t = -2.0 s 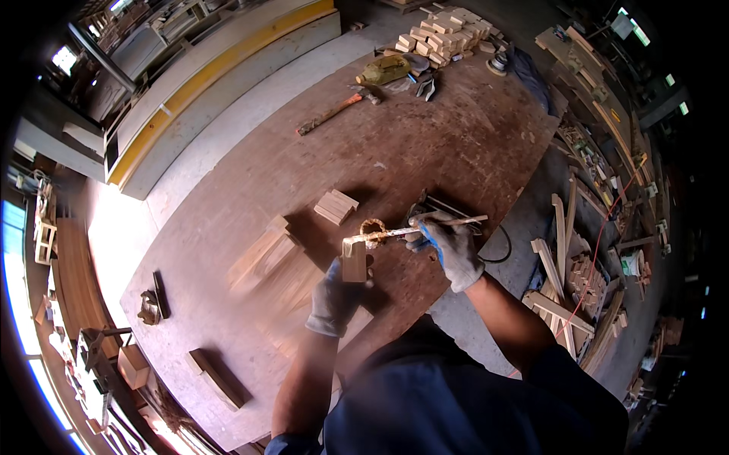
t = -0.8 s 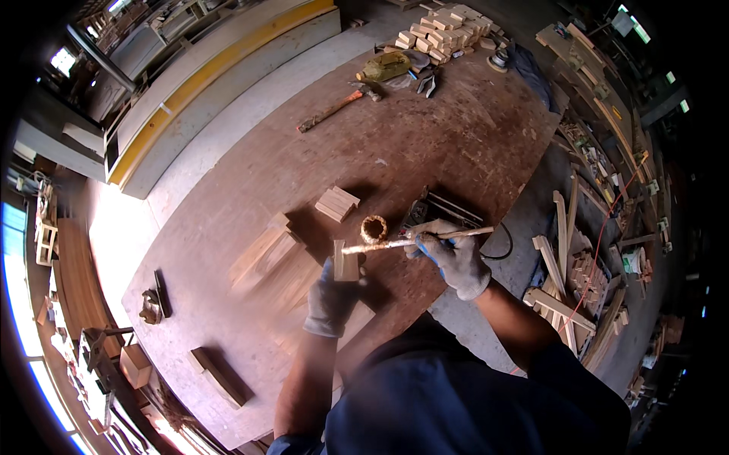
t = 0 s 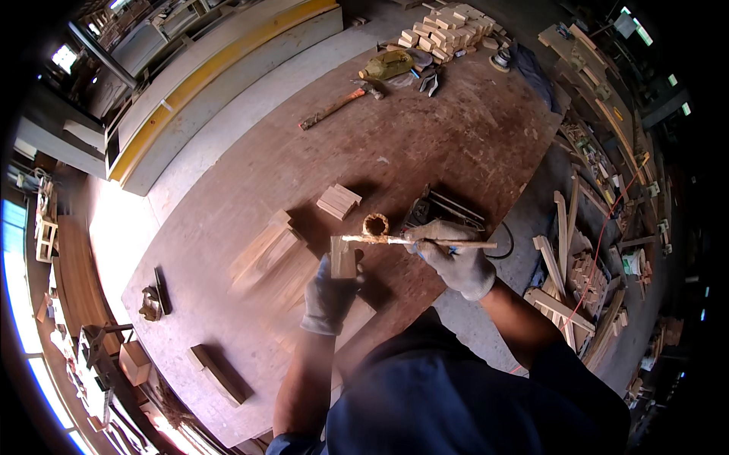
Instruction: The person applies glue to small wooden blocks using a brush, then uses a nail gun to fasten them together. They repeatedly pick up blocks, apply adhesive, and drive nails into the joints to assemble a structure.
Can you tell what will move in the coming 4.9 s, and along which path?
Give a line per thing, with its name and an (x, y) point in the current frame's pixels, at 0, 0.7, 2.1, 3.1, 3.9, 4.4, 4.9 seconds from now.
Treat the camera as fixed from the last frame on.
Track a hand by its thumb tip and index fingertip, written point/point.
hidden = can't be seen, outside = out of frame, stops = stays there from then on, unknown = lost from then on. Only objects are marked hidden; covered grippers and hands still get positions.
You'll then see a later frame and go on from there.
glue brush stick: (417, 241) (416, 237) (412, 261) (405, 255) (408, 257) (409, 252) (403, 259)
left hand: (344, 264)/(347, 250) (342, 267)/(339, 249) (343, 260)/(337, 248) (346, 268)/(339, 249) (347, 265)/(338, 247) (338, 262)/(332, 245) (351, 268)/(342, 253)
right hand: (420, 243)/(414, 238) (419, 241)/(412, 236) (415, 265)/(408, 261) (402, 262)/(397, 255) (413, 267)/(405, 259) (413, 262)/(406, 252) (407, 268)/(395, 260)

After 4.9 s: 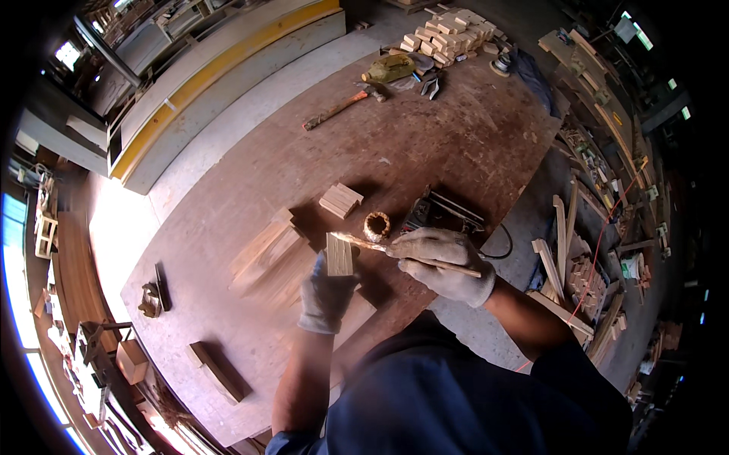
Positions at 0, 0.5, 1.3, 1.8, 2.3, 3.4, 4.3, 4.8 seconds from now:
glue brush stick: (404, 254) (427, 227) (393, 200) stops
small wooden block: (339, 254) (334, 256) (348, 287) (348, 286) (347, 285) hidden hidden hidden
pneumatic nail gun: (439, 214) (439, 214) (439, 214) (439, 214) (439, 214) (444, 218) (446, 267) (428, 289)
left hand: (353, 265)/(344, 250) (323, 264)/(330, 253) (345, 304)/(345, 279) (345, 301)/(344, 277) (346, 301)/(343, 275) (357, 307)/(358, 286) (359, 314)/(362, 294) (360, 319)/(361, 292)
right hand: (408, 263)/(397, 254) (422, 231)/(417, 227) (397, 261)/(401, 250) (403, 290)/(404, 273) (402, 290)/(404, 273) (427, 245)/(429, 216) (435, 307)/(429, 292) (412, 318)/(408, 305)

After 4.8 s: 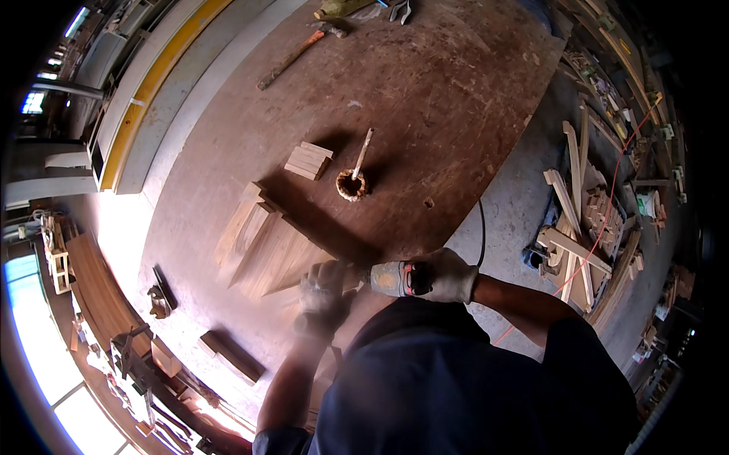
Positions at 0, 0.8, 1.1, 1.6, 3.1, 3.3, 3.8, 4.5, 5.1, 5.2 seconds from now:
pneumatic nail gun: (402, 279) (401, 279) (401, 280) (405, 279) (403, 287) (403, 288) (402, 292) (402, 303) stops
left hand: (351, 291)/(347, 263) (350, 289)/(348, 266) (351, 289)/(348, 266) (351, 289)/(348, 267) (350, 286)/(349, 272) (349, 284)/(349, 275) (350, 292)/(349, 272) (350, 302)/(349, 278) stops
right hand: (405, 287)/(400, 272) (404, 288)/(403, 274) (403, 289)/(403, 273) (415, 286)/(407, 271) (414, 293)/(406, 277) (412, 294)/(404, 278) (413, 300)/(402, 280) (414, 308)/(403, 289) stops

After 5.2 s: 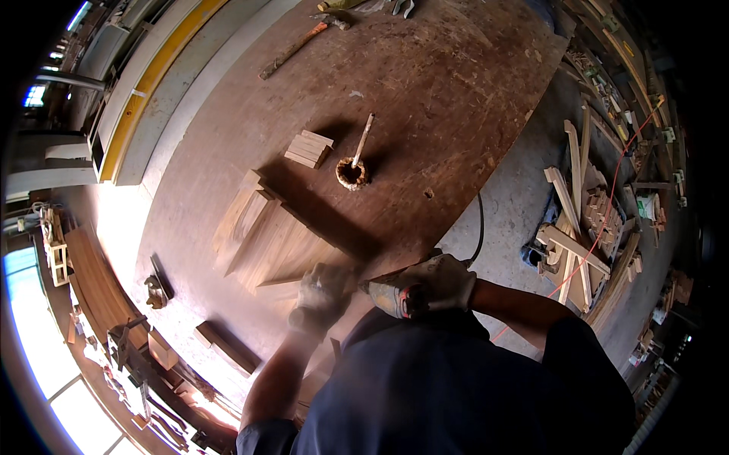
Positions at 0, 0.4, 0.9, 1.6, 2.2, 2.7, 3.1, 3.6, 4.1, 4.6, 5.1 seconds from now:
pneumatic nail gun: (400, 296) (400, 296) (400, 295) (399, 294) (410, 276) (380, 223) (301, 235) (290, 260) (279, 268) (273, 273) (269, 277)
long wooden piece: (290, 290) (290, 290) (290, 290) (291, 291) (293, 289) (304, 274) (308, 269) (326, 256) (321, 258) (318, 260) (316, 262)
left hand: (347, 295)/(349, 271) (347, 294)/(348, 270) (346, 293)/(352, 273) (349, 294)/(349, 270) (351, 288)/(352, 264) (353, 267)/(352, 242) (360, 257)/(360, 245) (391, 236)/(387, 220) (390, 241)/(378, 214) (385, 246)/(371, 220) (383, 244)/(365, 217)
right hand: (412, 299)/(401, 281) (414, 298)/(403, 282) (412, 298)/(404, 282) (413, 296)/(402, 281) (423, 279)/(412, 261) (400, 239)/(396, 216) (343, 249)/(338, 229) (323, 265)/(340, 232) (314, 264)/(329, 240) (309, 265)/(323, 246) (305, 267)/(317, 246)

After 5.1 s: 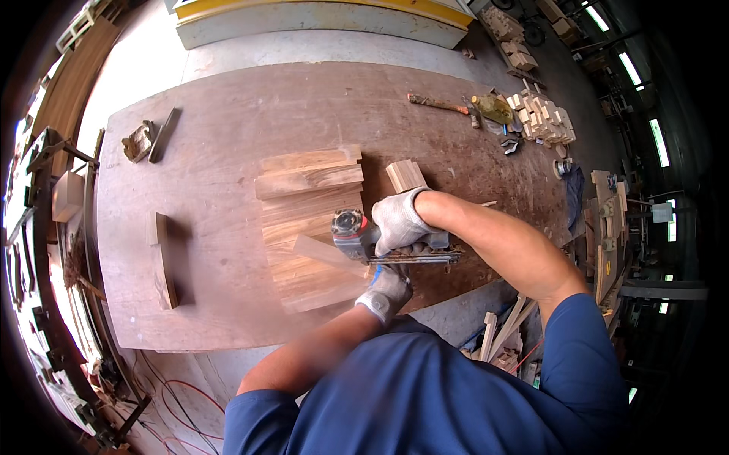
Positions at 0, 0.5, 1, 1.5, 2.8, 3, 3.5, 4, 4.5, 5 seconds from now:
small wooden block: hidden hidden hidden (374, 247) (374, 233) (373, 236) (383, 250) (377, 261) (376, 260) (369, 251)
pneumatic nail gun: (362, 238) (365, 236) (452, 258) (460, 251) (448, 253) (449, 254) (456, 258) stops
long wooden piece: (333, 255) (332, 255) (328, 254) (357, 256) (351, 270) (356, 269) (364, 279) (367, 298) (362, 300) (349, 273)
left hand: (402, 280)/(405, 252) (400, 281)/(403, 255) (376, 275)/(381, 264) (357, 267)/(354, 233) (355, 273)/(341, 281) (353, 281)/(345, 286) (361, 288)/(355, 265) (384, 286)/(378, 248) (380, 279)/(377, 254) (343, 297)/(340, 264)
right hand: (383, 254)/(402, 246) (386, 253)/(406, 245) (459, 285)/(472, 272) (459, 268)/(470, 252) (438, 275)/(454, 251) (432, 278)/(448, 256) (385, 268)/(384, 265) (377, 289)/(383, 267) (378, 287)/(379, 268) (387, 273)/(385, 250)

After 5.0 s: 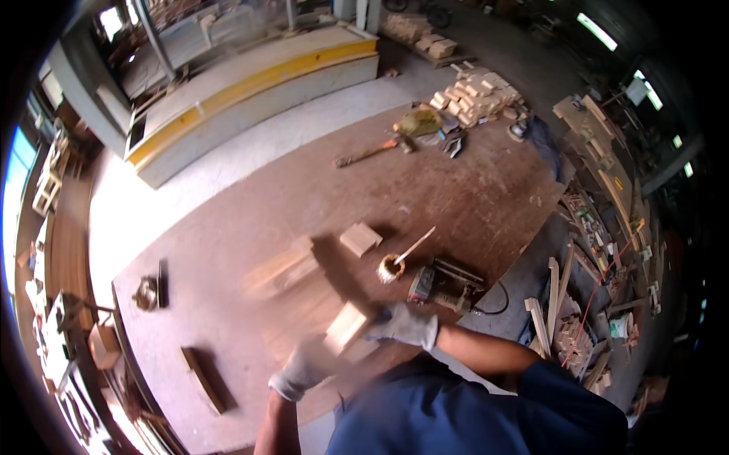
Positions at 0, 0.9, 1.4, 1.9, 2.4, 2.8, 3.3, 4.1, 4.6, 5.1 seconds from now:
small wooden block: (346, 322) (349, 308) (353, 306) (354, 303) stops
long wooden piece: (337, 346) (332, 326) (338, 324) (312, 348) (326, 336) (337, 326) (350, 315) (312, 339) stops
orange-handled claw hammer: (374, 151) (374, 151) (374, 151) (374, 151) (382, 162) (467, 159) (432, 324) (391, 311) (397, 306) (400, 306)
left hand: (342, 366)/(331, 340) (328, 342)/(318, 314) (349, 339)/(322, 314) (353, 328)/(341, 309) (358, 331)/(339, 310) (364, 315)/(345, 298) (362, 321)/(345, 298) (366, 318)/(351, 298) stops
right hand: (364, 336)/(360, 315) (421, 331)/(418, 327) (426, 205)/(427, 198) (366, 172)/(372, 155) (372, 172)/(380, 170) (473, 171)/(474, 159) (420, 332)/(429, 339) (393, 322)/(405, 323) (395, 318)/(407, 320) (398, 316)/(409, 318)

